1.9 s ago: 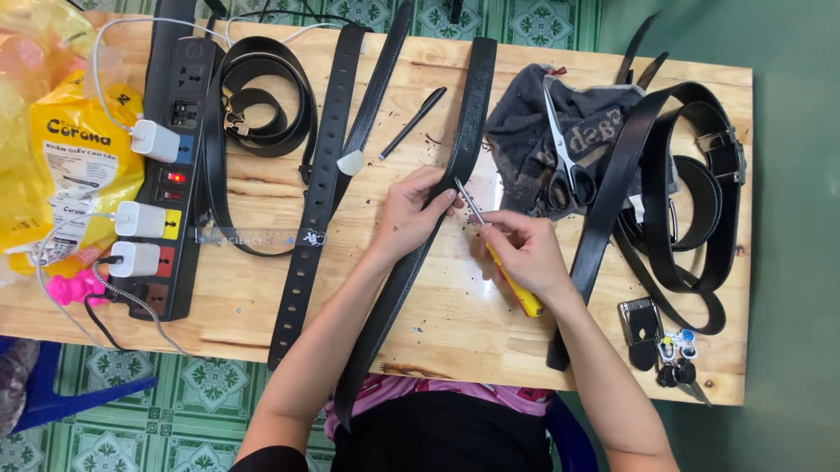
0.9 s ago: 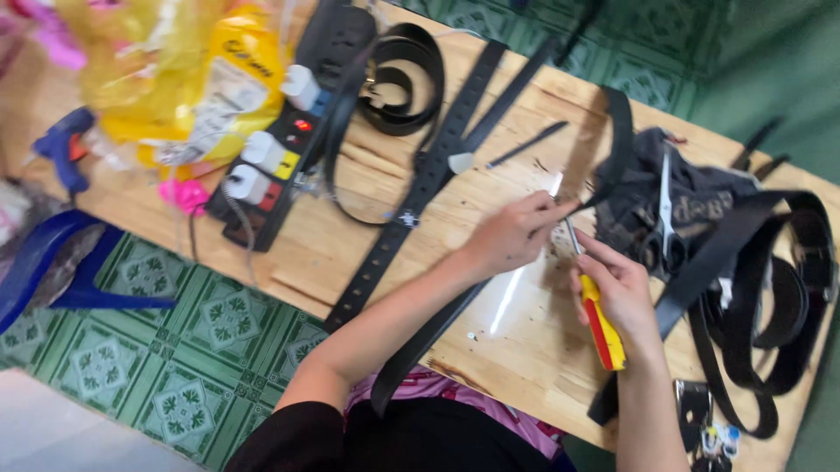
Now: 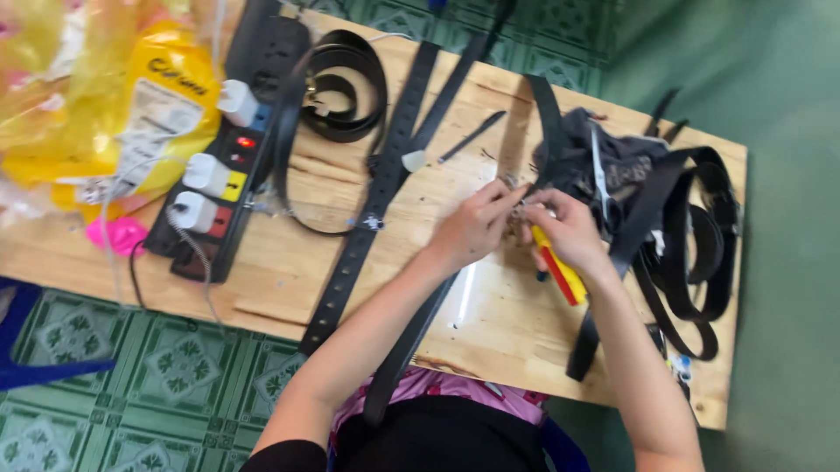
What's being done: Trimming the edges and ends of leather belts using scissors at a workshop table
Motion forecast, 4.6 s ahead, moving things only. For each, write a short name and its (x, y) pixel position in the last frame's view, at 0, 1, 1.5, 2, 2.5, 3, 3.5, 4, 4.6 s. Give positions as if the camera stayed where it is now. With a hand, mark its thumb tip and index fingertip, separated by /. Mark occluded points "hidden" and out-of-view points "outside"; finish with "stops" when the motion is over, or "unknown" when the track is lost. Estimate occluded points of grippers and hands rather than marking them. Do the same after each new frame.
black leather belt strap: (512, 206) (519, 203) (522, 221) (535, 242) (518, 241) (533, 233) (539, 232) stops
yellow and red screwdriver: (543, 244) (535, 208) (546, 214) (556, 238) (537, 243) (553, 249) (561, 248) (575, 255) (581, 264)
left hand: (508, 206)/(528, 190) (515, 201)/(539, 179) (525, 215)/(515, 179) (541, 250)/(545, 211) (531, 256)/(536, 229) (545, 257)/(541, 219) (554, 262)/(544, 217) stops
right hand: (525, 210)/(523, 199) (547, 232)/(554, 210) (554, 233)/(557, 206) (549, 243)/(560, 225) (529, 247)/(540, 234) (534, 243)/(558, 249) (538, 242)/(541, 241) (549, 239)/(552, 249) (538, 246)/(570, 267)

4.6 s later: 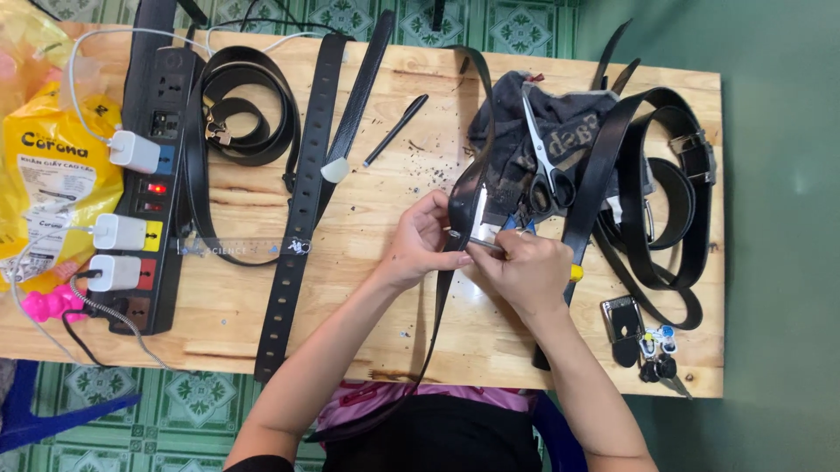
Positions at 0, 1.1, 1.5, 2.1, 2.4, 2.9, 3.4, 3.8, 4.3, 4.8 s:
black leather belt strap: (458, 229) (454, 228) (454, 224) (425, 217) (426, 216) (433, 213) (440, 220) stops
yellow and red screwdriver: (514, 254) (515, 257) (517, 255) (523, 225) (512, 229) (474, 248) (462, 246) stops
blue-handled cutting pliers: (520, 224) (520, 224) (520, 224) (520, 224) (520, 224) (512, 227) (506, 229) (501, 231) (503, 232) (502, 218)
left hand: (477, 262)/(460, 216) (471, 248)/(453, 208) (475, 248)/(453, 205) (459, 204)/(429, 160) (455, 204)/(425, 155) (458, 208)/(422, 157) (459, 208)/(442, 169) (459, 211)/(443, 170) stops
right hand: (466, 243)/(504, 259) (463, 247)/(501, 262) (471, 243)/(506, 261) (519, 237)/(533, 212) (513, 226)/(513, 193) (468, 246)/(474, 206) (466, 239)/(473, 207) (475, 244)/(509, 254) (497, 249)/(513, 260) (536, 222)/(514, 229)

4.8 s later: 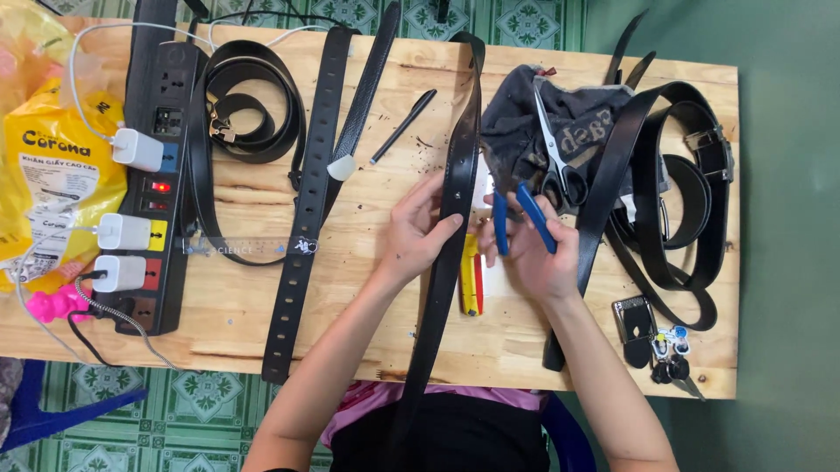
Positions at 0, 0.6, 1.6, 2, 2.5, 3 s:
blue-handled cutting pliers: (517, 218) (512, 225) (498, 226) (497, 231) stops
left hand: (465, 213)/(456, 166) (467, 218)/(463, 195) (468, 213)/(468, 191) (464, 211)/(464, 192) (463, 214)/(464, 193) (467, 217)/(467, 199)
right hand: (551, 222)/(528, 229) (498, 224)/(527, 179) (483, 226)/(499, 189) (484, 221)/(505, 183) (478, 221)/(497, 183) (480, 227)/(494, 197)

